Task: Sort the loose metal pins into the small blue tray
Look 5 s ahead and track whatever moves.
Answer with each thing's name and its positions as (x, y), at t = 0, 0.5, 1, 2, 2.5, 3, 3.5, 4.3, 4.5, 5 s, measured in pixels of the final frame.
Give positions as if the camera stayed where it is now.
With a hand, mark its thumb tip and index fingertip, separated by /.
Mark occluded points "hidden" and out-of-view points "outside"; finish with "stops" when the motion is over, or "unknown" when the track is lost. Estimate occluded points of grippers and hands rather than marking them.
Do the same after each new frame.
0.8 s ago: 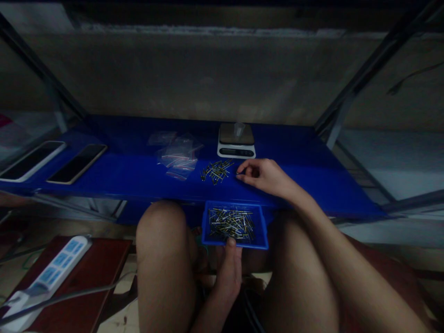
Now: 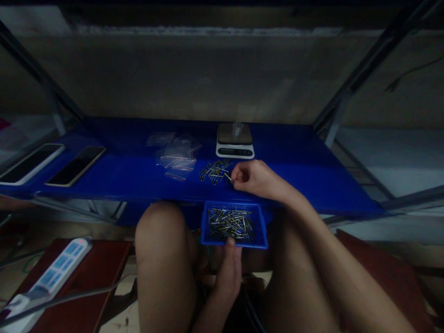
thin metal pin: hidden (227, 172) (227, 191) hidden hidden hidden hidden hidden hidden hidden
thin metal pin: hidden hidden hidden (230, 176) (227, 212) hidden hidden hidden hidden hidden
thin metal pin: hidden hidden hidden hidden hidden hidden hidden (208, 181) (217, 181) (224, 179)
right hand: (236, 187)/(233, 185) (228, 177)/(234, 173) (234, 196)/(231, 195) (235, 181)/(235, 179) (229, 216)/(231, 213) (226, 181)/(225, 179) (231, 180)/(230, 177) (210, 185)/(211, 180) (221, 185)/(220, 183) (232, 181)/(230, 180)

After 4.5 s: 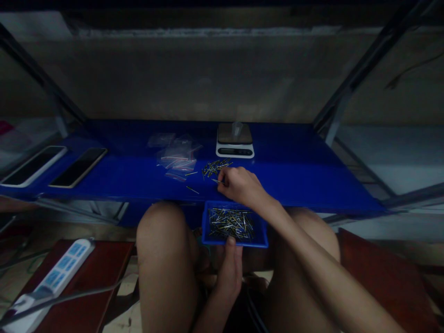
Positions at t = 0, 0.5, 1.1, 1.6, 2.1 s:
small blue plastic tray: (234, 225) (234, 225) (236, 225) (254, 235) (238, 233)
left hand: (225, 231)/(217, 223) (224, 230)/(218, 222) (233, 233)/(226, 220) (245, 247)/(242, 226) (226, 248)/(230, 220)
right hand: (220, 185)/(220, 182) (231, 181)/(229, 180) (237, 195)/(238, 203) (257, 196)/(255, 194) (248, 219)/(243, 212)

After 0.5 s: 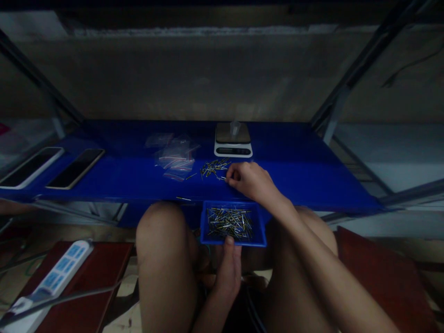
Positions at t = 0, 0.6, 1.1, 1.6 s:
small blue plastic tray: (233, 225) (236, 224) (253, 234) (237, 232)
left hand: (223, 230)/(218, 222) (232, 232)/(226, 220) (245, 246)/(241, 225) (225, 247)/(229, 220)
right hand: (230, 180)/(228, 179) (236, 194)/(237, 202) (256, 195)/(254, 193) (247, 218)/(242, 211)

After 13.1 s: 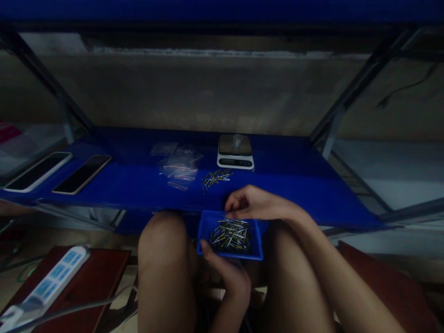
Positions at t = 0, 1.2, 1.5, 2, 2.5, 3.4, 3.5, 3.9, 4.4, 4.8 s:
right hand: (229, 215)/(228, 212) (240, 219)/(235, 217) (217, 199)/(217, 198) (216, 195)/(212, 196) (234, 198)/(232, 192) (233, 180)/(230, 176) (230, 179)/(229, 174) (235, 189)/(232, 187) (236, 190)/(235, 188) (237, 182)/(237, 180)

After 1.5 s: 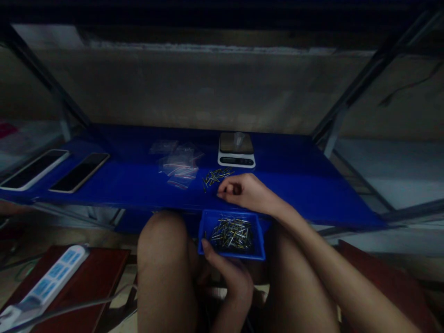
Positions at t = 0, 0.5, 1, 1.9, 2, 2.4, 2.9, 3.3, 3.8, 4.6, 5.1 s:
thin metal pin: hidden hidden hidden hidden hidden hidden hidden hidden hidden (227, 183) (227, 207)
right hand: (218, 198)/(218, 197) (217, 194)/(212, 194) (235, 197)/(233, 191) (234, 179)/(231, 174) (231, 177)/(229, 172) (236, 188)/(233, 186) (237, 189)/(236, 186) (238, 181)/(237, 179) (233, 234)/(227, 233) (235, 187)/(233, 185) (233, 207)/(232, 206)

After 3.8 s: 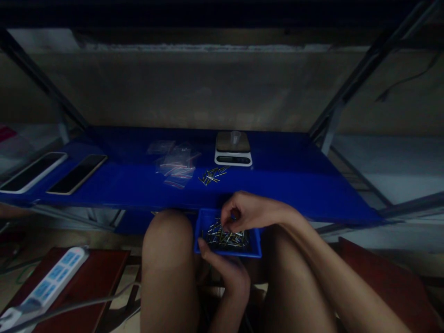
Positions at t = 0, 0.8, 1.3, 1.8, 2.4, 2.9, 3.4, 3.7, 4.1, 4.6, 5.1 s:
thin metal pin: hidden (224, 182) (223, 205) hidden hidden hidden hidden hidden hidden hidden hidden
thin metal pin: hidden hidden (241, 173) (240, 172) (239, 171) (232, 189) (225, 206) (217, 206) hidden hidden hidden
thin metal pin: hidden hidden hidden hidden hidden hidden hidden hidden hidden (224, 172) (228, 200)
right hand: (230, 233)/(223, 232) (232, 186)/(230, 184) (229, 205)/(229, 205) (233, 176)/(231, 172) (243, 174)/(242, 173) (236, 194)/(234, 192) (231, 215)/(228, 212) (220, 216)/(220, 214) (222, 190)/(219, 189) (230, 177)/(228, 176) (237, 210)/(233, 208)

